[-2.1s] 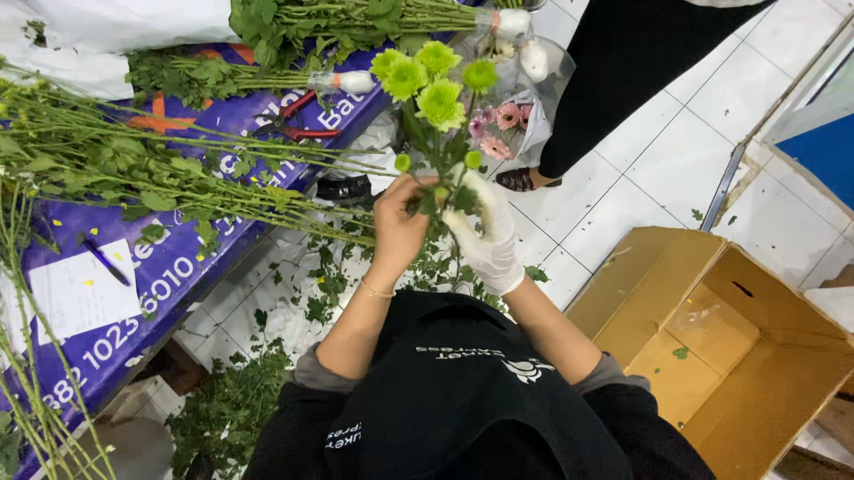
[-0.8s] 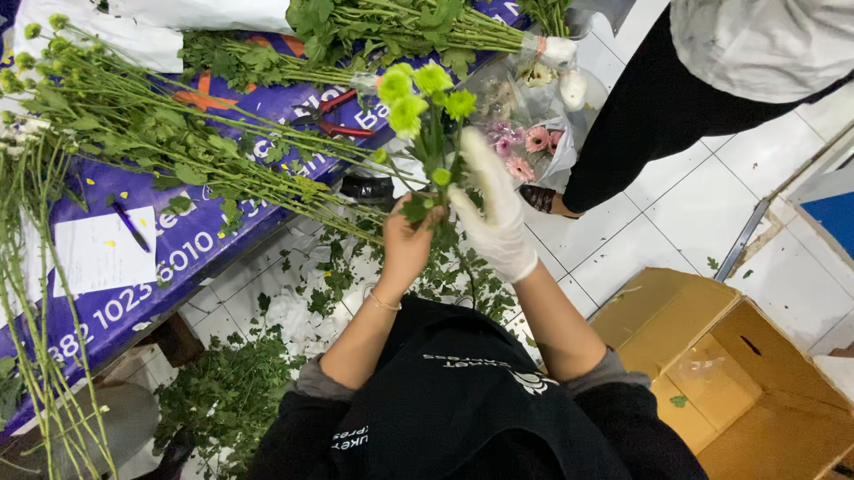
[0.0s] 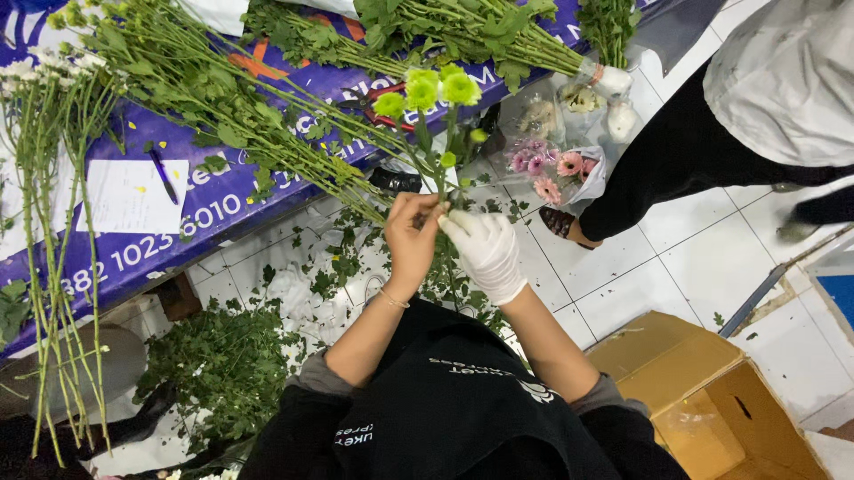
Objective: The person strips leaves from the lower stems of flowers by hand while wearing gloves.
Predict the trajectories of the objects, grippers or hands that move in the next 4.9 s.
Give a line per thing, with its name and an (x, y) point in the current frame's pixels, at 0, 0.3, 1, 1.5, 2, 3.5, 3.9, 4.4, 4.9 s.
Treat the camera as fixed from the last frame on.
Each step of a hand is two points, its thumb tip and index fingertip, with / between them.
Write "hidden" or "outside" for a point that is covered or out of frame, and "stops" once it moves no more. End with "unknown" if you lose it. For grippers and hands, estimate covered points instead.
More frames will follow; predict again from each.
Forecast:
green chrysanthemum stem: (435, 167) (432, 167) (406, 189) (383, 173) (356, 158) (316, 116) (248, 90) hidden hidden
left hand: (439, 210)/(441, 205) (436, 212)/(439, 205) (414, 222)/(414, 224) (387, 218)/(388, 215) (367, 200)/(375, 195) (324, 139)/(330, 130) (158, 92)/(151, 70) (200, 220)/(209, 207) (165, 205)/(176, 193)
right hand: (452, 230)/(445, 227) (444, 237)/(437, 232) (435, 208)/(426, 173) (391, 174)/(378, 171) (379, 157)/(369, 127) (375, 202)/(383, 175) (361, 186)/(356, 192) (262, 161)/(262, 140) (267, 113)/(265, 108)

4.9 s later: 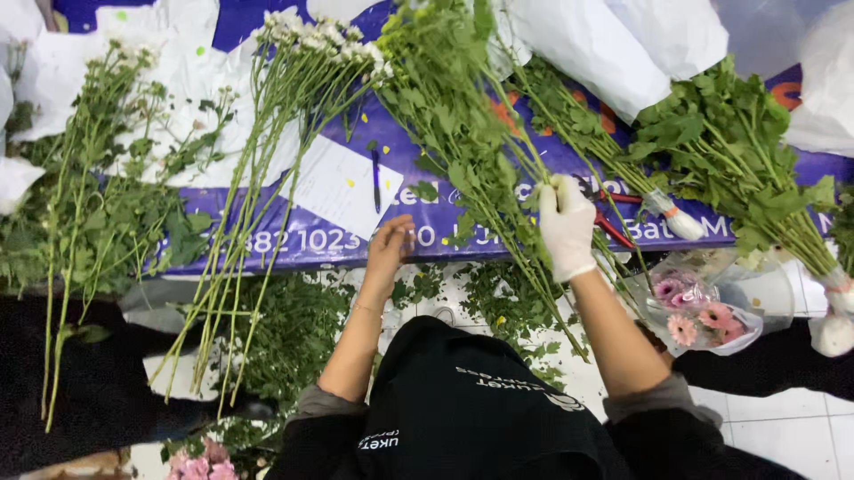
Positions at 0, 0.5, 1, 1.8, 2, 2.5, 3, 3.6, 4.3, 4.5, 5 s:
green chrysanthemum stem: (500, 113) (493, 142) (572, 197) (547, 209) (594, 237) (647, 282) (683, 338) (645, 321) (617, 302) (604, 305) (354, 325)
left hand: (402, 230)/(413, 221) (482, 138)/(485, 124) (569, 244)/(571, 241) (542, 249)/(540, 248) (559, 277)/(561, 278) (591, 305)/(596, 311) (617, 342)/(611, 358) (612, 330)/(598, 348) (568, 321)/(578, 336) (555, 329)/(570, 322) (399, 358)/(406, 338)
right hand: (545, 196)/(545, 191) (540, 321)/(539, 314) (537, 258)/(550, 234) (544, 320)/(561, 296) (566, 289)/(603, 263) (670, 308)/(714, 291) (715, 359)/(784, 342) (627, 333)/(652, 325) (621, 299)/(636, 288) (613, 308)/(634, 292) (509, 420)/(496, 382)

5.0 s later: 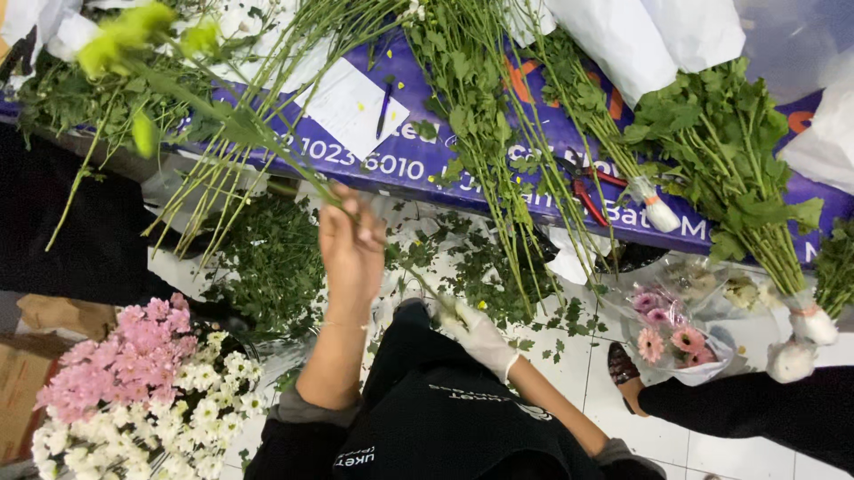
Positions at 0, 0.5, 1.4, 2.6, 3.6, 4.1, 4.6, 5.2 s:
leafy green chrysanthemum spray: hidden hidden (452, 88) (494, 101) (523, 104) (556, 145) (591, 215) (540, 221)
left hand: (340, 207)/(350, 190) (353, 193)/(361, 175) (322, 137)/(329, 123) (293, 116)/(289, 97) (487, 154)/(484, 138) (545, 193)/(557, 196) (599, 254)/(558, 276) (526, 265)/(518, 300)
right hand: (436, 325)/(435, 291) (572, 149)/(600, 119) (473, 153)/(477, 153) (498, 154)/(507, 146) (530, 138)/(529, 145) (562, 251)/(561, 236) (579, 321)/(583, 326) (552, 366)/(563, 346)

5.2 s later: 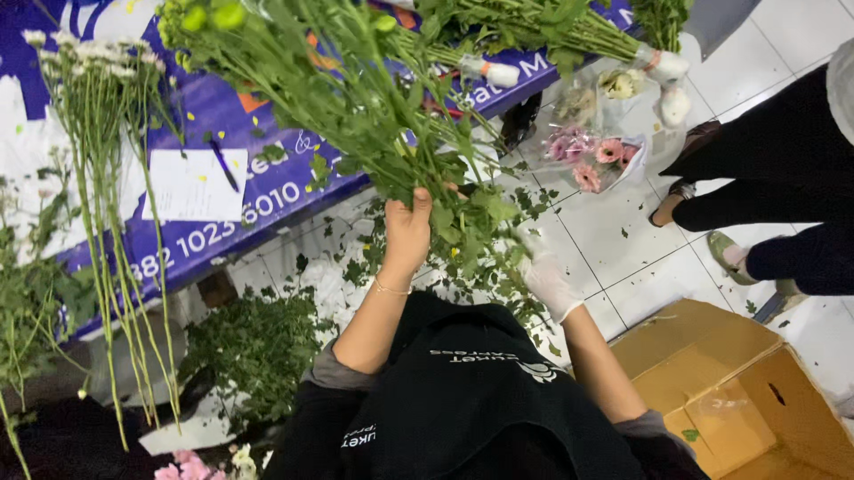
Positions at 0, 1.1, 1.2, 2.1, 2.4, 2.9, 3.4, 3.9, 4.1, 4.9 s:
leafy green chrysanthemum spray: (394, 153) (406, 221) (408, 216) (413, 222) (413, 220) (401, 218) (398, 232) (379, 239) (384, 239) (349, 248)
left hand: (412, 196)/(432, 228) (444, 261)/(451, 264) (449, 262)/(456, 267) (418, 251)/(429, 255) (432, 255)/(445, 268) (436, 253)/(410, 237) (443, 252)/(452, 244) (417, 247)/(415, 237) (408, 247)/(413, 235) (371, 250)/(376, 241)
right hand: (501, 255)/(501, 234) (483, 284)/(484, 263) (485, 274)/(480, 268) (471, 280)/(465, 270) (468, 271)/(459, 269) (466, 289)/(469, 256) (473, 279)/(477, 264) (565, 220)/(555, 211) (477, 281)/(472, 267) (472, 290)/(471, 272)

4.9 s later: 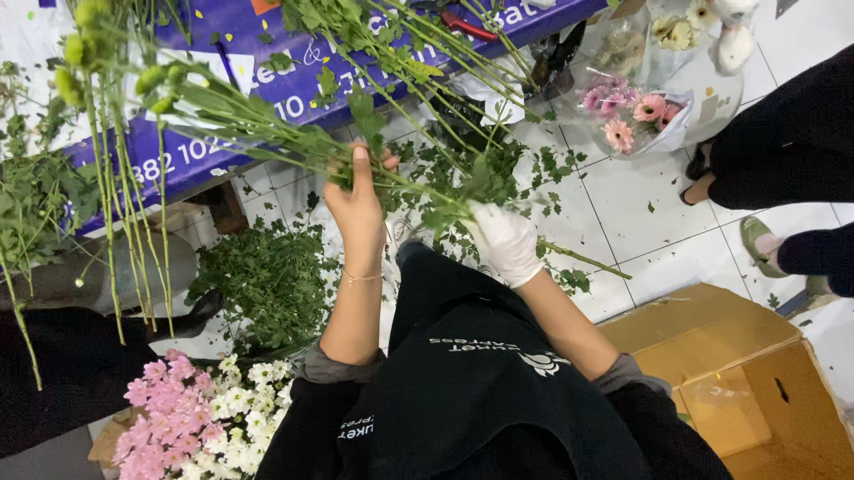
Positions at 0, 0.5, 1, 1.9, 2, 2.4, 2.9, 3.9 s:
leafy green chrysanthemum spray: (340, 157) (357, 155) (399, 129) (413, 129) (407, 129) (422, 123) (441, 115) (422, 111)
left hand: (360, 157)/(368, 151) (387, 158)/(390, 153) (454, 188)/(444, 160) (442, 177)/(450, 164) (446, 180)/(458, 169) (444, 174)/(433, 163) (461, 235)/(466, 161) (450, 194)/(458, 186)
right hand: (469, 225)/(470, 205) (441, 215)/(467, 157) (478, 206)/(463, 182) (476, 201)/(468, 192) (479, 200)/(467, 196) (463, 220)/(454, 202) (485, 198)/(478, 192) (455, 184)/(450, 156)

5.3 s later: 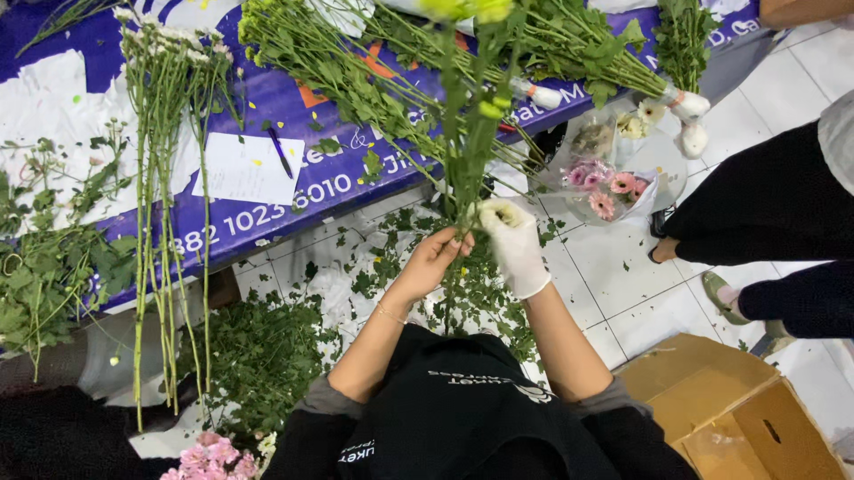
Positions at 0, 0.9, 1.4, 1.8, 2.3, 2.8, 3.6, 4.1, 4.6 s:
leafy green chrysanthemum spray: (463, 180) (459, 165) (483, 192) (482, 194) (477, 185) (462, 171) (481, 185) (489, 155) (472, 132)
left hand: (462, 241)/(476, 252) (443, 236)/(459, 240) (465, 251)/(482, 264) (461, 256)/(477, 267) (460, 252)/(474, 262) (446, 237)/(464, 247) (455, 249)/(476, 255) (457, 211)/(468, 225) (449, 191)/(457, 210)
right hand: (483, 215)/(480, 211) (469, 200)/(472, 206) (491, 195)/(513, 155) (475, 202)/(482, 183) (482, 202)/(495, 167) (483, 223)/(485, 205) (506, 160)/(532, 140) (486, 140)/(527, 99) (463, 195)/(459, 180)

